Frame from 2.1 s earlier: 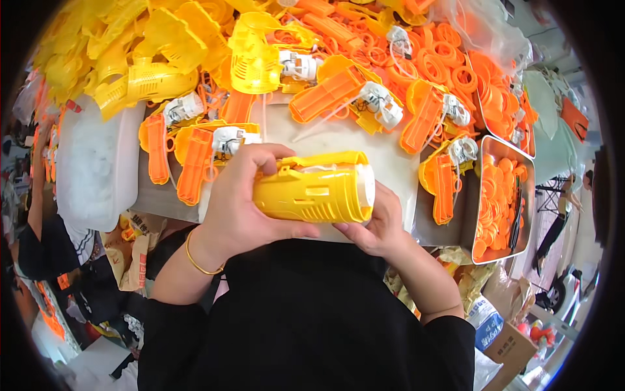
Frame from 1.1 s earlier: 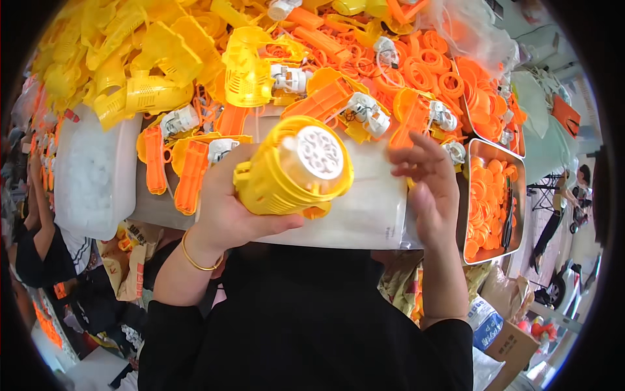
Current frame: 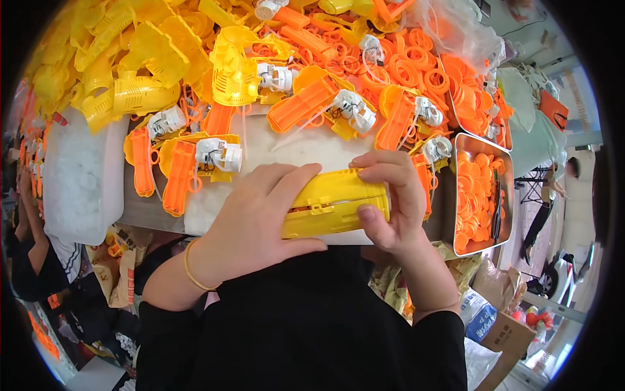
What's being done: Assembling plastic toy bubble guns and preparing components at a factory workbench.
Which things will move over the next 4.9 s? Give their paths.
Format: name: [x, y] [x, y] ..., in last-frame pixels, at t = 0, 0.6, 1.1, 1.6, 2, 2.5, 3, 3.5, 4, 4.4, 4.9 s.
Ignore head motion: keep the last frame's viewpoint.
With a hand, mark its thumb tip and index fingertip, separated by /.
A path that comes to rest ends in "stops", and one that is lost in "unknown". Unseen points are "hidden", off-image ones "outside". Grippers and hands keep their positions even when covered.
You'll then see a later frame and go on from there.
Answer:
yellow bubble gun body: [332, 203] [324, 208] [311, 214] [319, 228] [316, 219] [313, 224] [317, 232] [327, 206] [331, 184] [329, 188] [323, 189]
left hand: [317, 237]/[316, 170] [310, 245]/[303, 183] [299, 239]/[299, 185] [313, 246]/[320, 186] [311, 252]/[322, 175] [308, 254]/[322, 181] [313, 248]/[311, 199] [310, 244]/[297, 176] [306, 228]/[263, 176] [303, 224]/[268, 180] [289, 220]/[264, 178]
right hand: [353, 212]/[359, 171] [354, 224]/[359, 166] [333, 263]/[346, 192] [342, 257]/[354, 210] [343, 254]/[355, 193] [343, 263]/[352, 198] [321, 280]/[336, 201] [351, 224]/[362, 161] [366, 198]/[372, 152] [358, 209]/[371, 160] [345, 226]/[361, 164]

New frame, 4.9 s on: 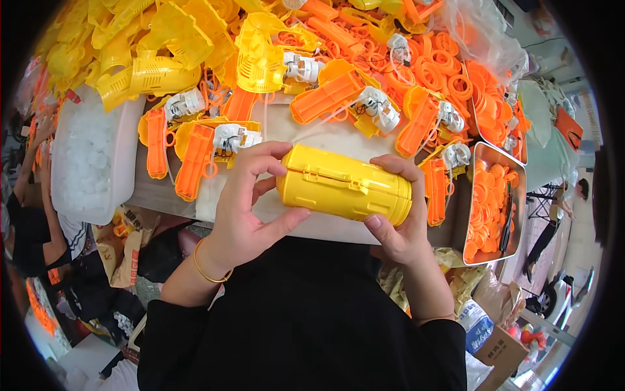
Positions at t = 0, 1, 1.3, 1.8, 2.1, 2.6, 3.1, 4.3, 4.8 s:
yellow bubble gun body: [344, 185] [342, 195] [340, 192] [310, 158] [254, 163] [250, 148] [327, 191] [305, 187] [305, 184]
left hand: [306, 213]/[284, 169] [306, 222]/[285, 180] [309, 221]/[310, 156] [303, 220]/[302, 146] [254, 223]/[265, 138] [233, 198]/[270, 135] [310, 226]/[304, 148] [312, 222]/[307, 130] [300, 196]/[309, 136]
right hand: [363, 224]/[383, 163] [357, 228]/[382, 170] [354, 222]/[377, 167] [356, 240]/[380, 129] [339, 243]/[338, 177] [334, 226]/[334, 167] [341, 242]/[358, 135] [330, 200]/[344, 186] [327, 185]/[343, 178]

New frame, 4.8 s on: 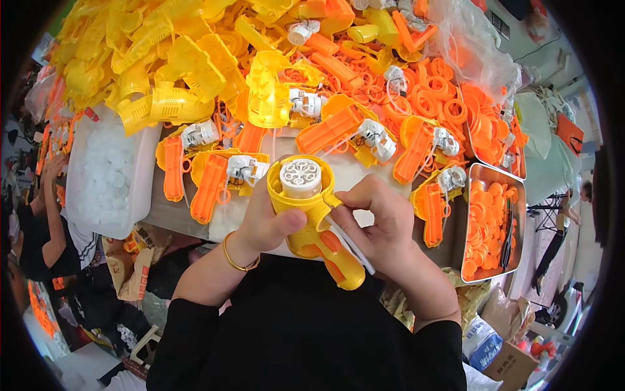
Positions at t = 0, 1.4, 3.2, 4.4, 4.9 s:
yellow bubble gun body: [308, 210] [308, 233] [327, 228] [342, 217] [344, 226]
left hand: [303, 220]/[312, 167] [286, 182]/[325, 163] [320, 261]/[322, 192] [329, 250]/[328, 188] [333, 258]/[331, 187]
right hand: [327, 211]/[341, 205] [332, 209]/[345, 207] [346, 260]/[359, 186] [356, 221]/[369, 205] [397, 183]/[372, 189]

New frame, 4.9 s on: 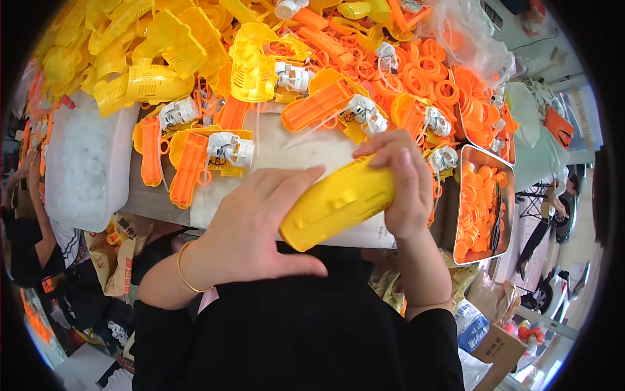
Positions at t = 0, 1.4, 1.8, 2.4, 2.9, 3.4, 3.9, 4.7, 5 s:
yellow bubble gun body: [337, 203] [286, 156] [277, 190] [312, 218] [318, 234] [311, 223] [312, 220] [292, 207] [274, 201]
large orange nozzle ring: hidden [365, 125] [348, 175] [345, 212] [354, 230] [343, 189] [326, 162] [298, 155] [278, 155]
left hand: [325, 239]/[322, 162] [284, 153]/[282, 116] [258, 203]/[274, 136] [339, 254]/[326, 178] [338, 266]/[327, 194] [335, 232]/[324, 138] [307, 187]/[316, 128] [292, 187]/[290, 131] [291, 206]/[281, 133]
right hand: [396, 157]/[367, 164] [382, 139]/[382, 111] [337, 193]/[338, 167] [344, 244]/[333, 209] [347, 256]/[351, 223] [356, 217]/[339, 187] [315, 208]/[346, 158] [367, 122]/[368, 112] [369, 64]/[371, 63]

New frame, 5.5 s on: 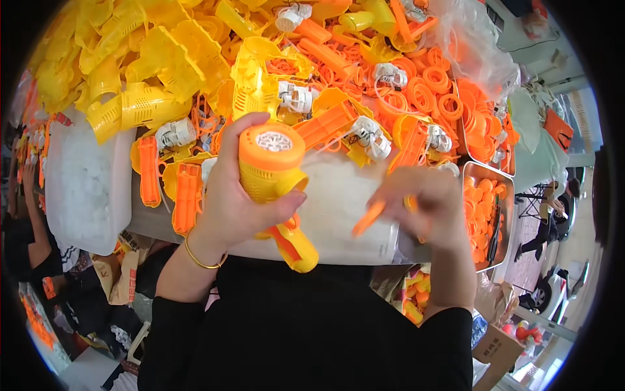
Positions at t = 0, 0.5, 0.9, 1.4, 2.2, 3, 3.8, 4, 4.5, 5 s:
yellow bubble gun body: [275, 191] [309, 211] [312, 211] [304, 205] [365, 221] [367, 234] [355, 229] [353, 240] [354, 219] [315, 236]
large orange nozzle ring: [272, 146] [313, 168] [314, 169] [283, 168] [313, 194] [314, 193] hidden hidden hidden [257, 250]
small orange collar ring: [368, 219] [335, 211] [336, 210] [320, 205] hidden hidden hidden hidden hidden [291, 261]
small orange handle cap: hidden hidden hidden hidden [436, 187] [405, 220] [403, 215] [403, 214] [401, 210] [358, 263]
round orange rear cap: hidden hidden hidden hidden hidden hidden [366, 230] [367, 239] [361, 217] [340, 215]
left hand: [300, 198]/[265, 118] [337, 230]/[309, 142] [333, 226]/[312, 144] [327, 231]/[283, 149] [378, 251]/[393, 209] [357, 278]/[381, 234] [367, 262]/[372, 200] [366, 263]/[380, 213] [363, 249]/[374, 203] [334, 236]/[339, 199]
right hand: [375, 185]/[375, 172] [341, 211]/[340, 174] [354, 218]/[343, 181] [350, 250]/[343, 215] [453, 194]/[457, 188] [399, 201]/[381, 199] [394, 197]/[389, 184] [367, 210]/[374, 176] [415, 177]/[390, 152] [447, 117]/[440, 104]

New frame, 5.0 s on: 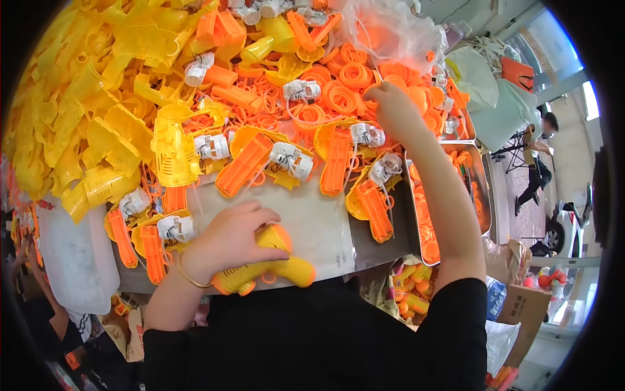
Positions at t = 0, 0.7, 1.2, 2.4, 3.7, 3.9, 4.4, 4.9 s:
yellow bubble gun body: [262, 262] [265, 251] [259, 250] [267, 246] stops
large orange nozzle ring: [221, 284] hidden hidden [225, 255] stops
small orange collar ring: [247, 288] hidden hidden [250, 273] stops
small orange handle cap: [311, 277] [310, 273] [297, 287] [310, 281] stops
round orange rear cap: [281, 238] [293, 237] hidden [305, 230] stops
yellow gun shell half: [176, 145] [176, 145] [176, 145] [175, 121] [279, 36] [272, 49] stops
half-built gun with motor: [191, 174] [191, 174] [191, 174] [186, 163] [244, 87] [243, 95] stops
small gray plate: hidden hidden hidden [212, 177] [212, 177] [202, 180] [206, 155] [222, 165]
left hand: [280, 258]/[278, 223] [267, 269]/[237, 225] [260, 271]/[244, 230] [192, 188]/[173, 163] [176, 182]/[177, 173] [173, 182]/[176, 173] [172, 147]/[170, 142] [194, 187]/[193, 177]
right hand: [372, 107]/[362, 97] [254, 231]/[252, 221] [276, 266]/[257, 223] [211, 140]/[183, 130] [265, 87]/[251, 51] [222, 171]/[214, 159] [227, 158]/[222, 151] [235, 162]/[231, 157]

